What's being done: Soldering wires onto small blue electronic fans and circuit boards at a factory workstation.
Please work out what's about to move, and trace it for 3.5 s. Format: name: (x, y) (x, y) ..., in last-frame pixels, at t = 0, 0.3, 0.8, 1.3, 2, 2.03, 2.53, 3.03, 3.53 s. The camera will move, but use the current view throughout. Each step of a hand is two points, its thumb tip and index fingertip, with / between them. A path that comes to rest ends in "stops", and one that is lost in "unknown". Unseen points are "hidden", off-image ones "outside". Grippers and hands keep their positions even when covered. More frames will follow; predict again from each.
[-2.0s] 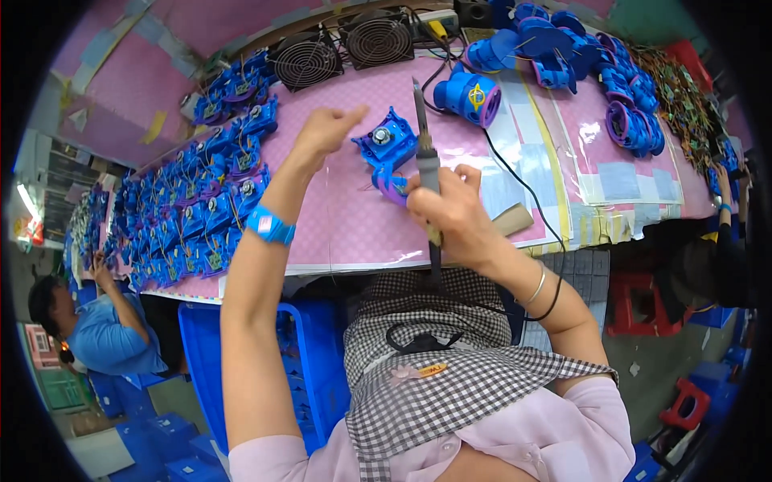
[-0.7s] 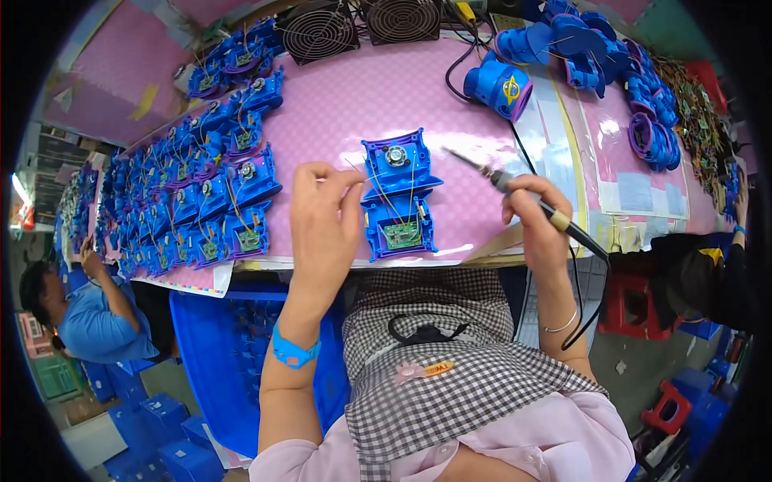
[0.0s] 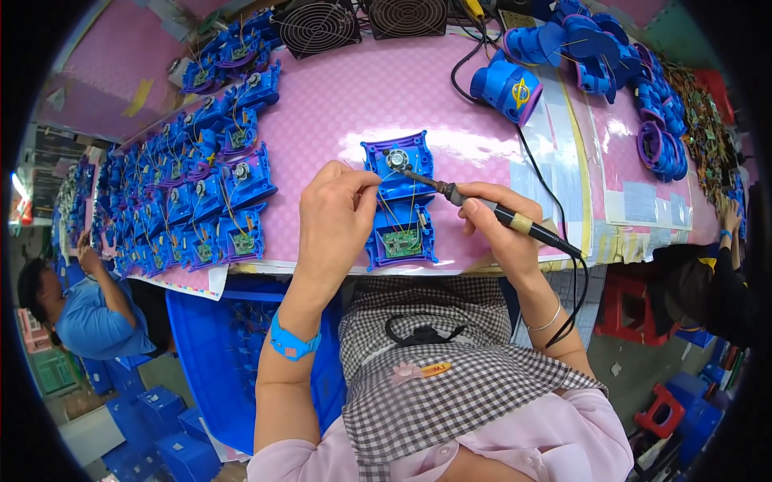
soldering iron: (478, 204) (476, 209) (503, 192) (499, 191) (499, 191) (499, 192) (498, 194) (500, 194) hidden
left hand: (372, 188)/(374, 182) (372, 188)/(377, 182) (389, 187)/(389, 174) (401, 179)/(400, 169) (405, 181)/(394, 181) (401, 182)/(391, 181) (381, 183)/(378, 174) stops
right hand: (468, 204)/(460, 187) (463, 212)/(459, 192) (490, 187)/(485, 174) (483, 186)/(478, 174) stops

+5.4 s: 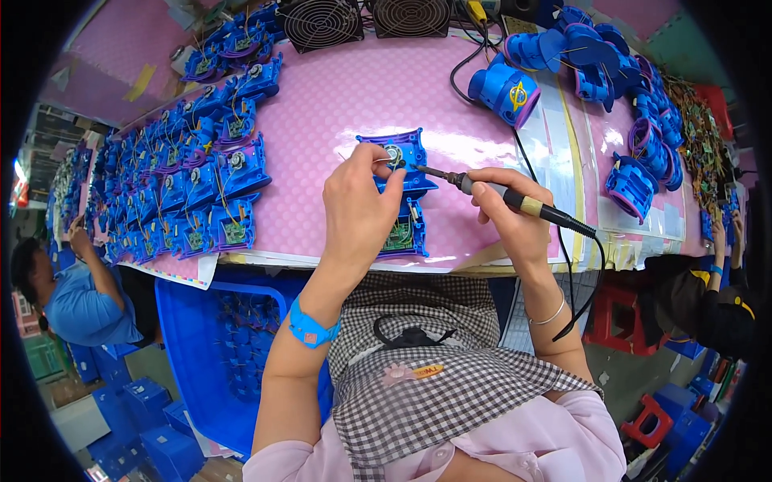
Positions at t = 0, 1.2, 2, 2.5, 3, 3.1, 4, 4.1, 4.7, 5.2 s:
soldering iron: (492, 192) (473, 196) (508, 195) (511, 193) (503, 192) (496, 192) (494, 194) (498, 194) (498, 197) (519, 189)
right hand: (476, 189)/(471, 173) (457, 191)/(453, 176) (492, 193)/(489, 176) (498, 190)/(494, 174) (486, 190)/(483, 173) (481, 188)/(478, 172) (479, 191)/(476, 175) (482, 191)/(479, 175) (483, 194)/(481, 178) (506, 190)/(504, 170)

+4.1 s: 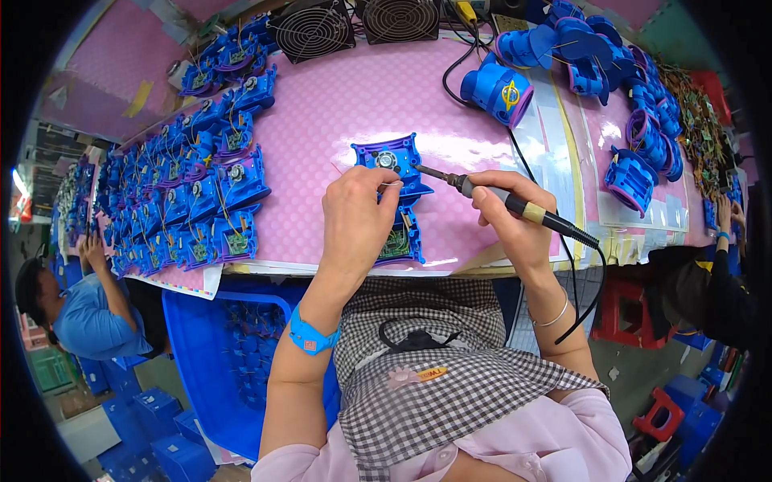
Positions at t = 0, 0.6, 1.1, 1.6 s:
soldering iron: (492, 194) (493, 197) (514, 188) (501, 196)
left hand: (395, 184)/(392, 179) (394, 183)/(391, 178) (395, 182)/(393, 179) (379, 176)/(375, 169)
right hand: (476, 192)/(472, 176) (478, 195)/(474, 179) (500, 190)/(497, 170) (460, 221)/(469, 201)

